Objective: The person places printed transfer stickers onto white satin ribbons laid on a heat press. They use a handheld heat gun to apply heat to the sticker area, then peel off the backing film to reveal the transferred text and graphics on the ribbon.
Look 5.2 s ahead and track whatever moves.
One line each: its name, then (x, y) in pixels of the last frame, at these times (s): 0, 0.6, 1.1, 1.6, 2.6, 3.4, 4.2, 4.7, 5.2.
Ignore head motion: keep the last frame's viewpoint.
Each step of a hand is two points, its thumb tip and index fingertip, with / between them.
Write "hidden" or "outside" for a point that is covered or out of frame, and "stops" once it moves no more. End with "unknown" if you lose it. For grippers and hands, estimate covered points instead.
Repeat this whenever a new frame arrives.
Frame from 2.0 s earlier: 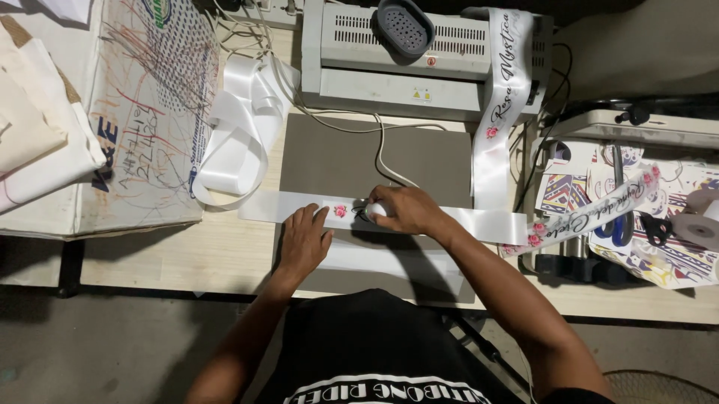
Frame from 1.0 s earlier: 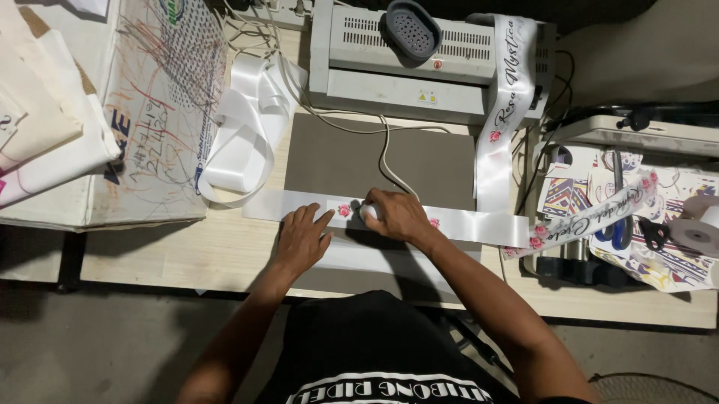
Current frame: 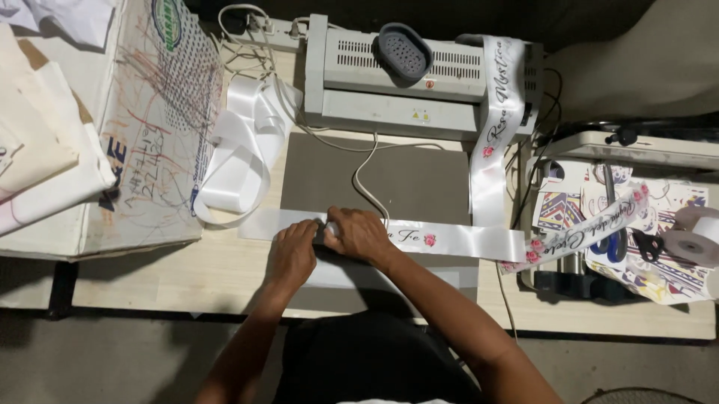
white and red mini heat press iron: (336, 230) (368, 231) (388, 234) (408, 235) (423, 234) (420, 236) (407, 234) stops
left hand: (310, 240)/(317, 224) (312, 239)/(322, 224) (310, 239)/(319, 223) (309, 238)/(319, 223) (310, 236)/(319, 222) (310, 238)/(319, 222) (310, 238)/(319, 223) (314, 237)/(320, 222) (244, 202)/(233, 182)
right hand: (328, 232)/(336, 219) (361, 232)/(365, 218) (383, 232)/(387, 221) (403, 234)/(405, 223) (420, 237)/(422, 224) (417, 238)/(419, 225) (403, 234)/(408, 222) stops

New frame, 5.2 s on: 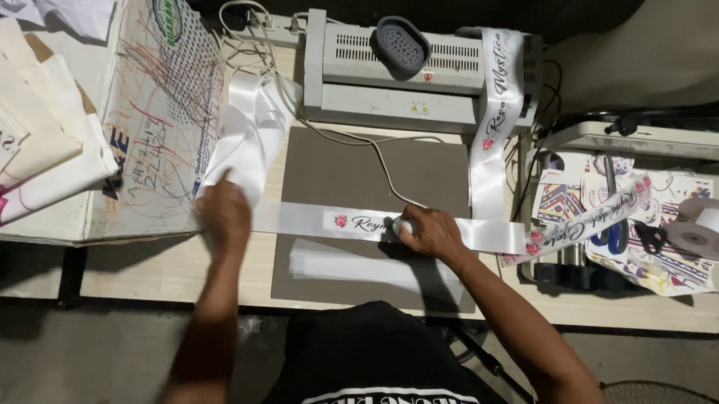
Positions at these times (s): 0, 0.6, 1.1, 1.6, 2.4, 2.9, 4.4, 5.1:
white and red mini heat press iron: (406, 228) (405, 228) (387, 225) (359, 222) (336, 221) (353, 221) (426, 232) (427, 213)
left hand: (246, 195)/(236, 176) (324, 234)/(323, 213) (325, 236)/(322, 210) (326, 237)/(319, 210) (310, 230)/(315, 207) stops
right hand: (403, 228)/(408, 218) (399, 227)/(405, 217) (383, 223)/(388, 213) (355, 224)/(359, 210) (328, 223)/(333, 210) (346, 221)/(350, 205) (422, 234)/(425, 222) (427, 208)/(426, 195)

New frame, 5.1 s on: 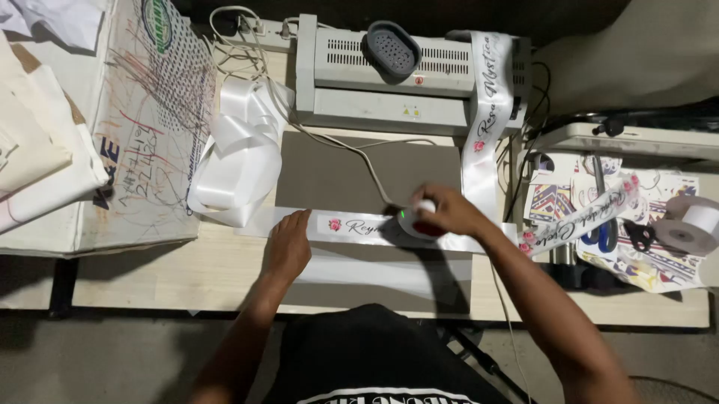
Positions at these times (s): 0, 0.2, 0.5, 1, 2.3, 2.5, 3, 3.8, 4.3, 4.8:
white and red mini heat press iron: (419, 219) (420, 146) (409, 51) (393, 50) stops
left hand: (300, 237)/(306, 212) (301, 234)/(305, 211) (307, 234)/(306, 211) (310, 233)/(307, 210) (309, 245)/(311, 231) (309, 246)/(311, 233) (310, 249)/(316, 232) stops
right hand: (418, 215)/(418, 201) (421, 137)/(428, 118) (404, 37)/(415, 20) (383, 37)/(393, 17) (320, 239)/(325, 234) (321, 234)/(326, 229) (328, 231)/(334, 228) (336, 225)/(340, 227) (335, 223)/(338, 216) (330, 235)/(332, 225)

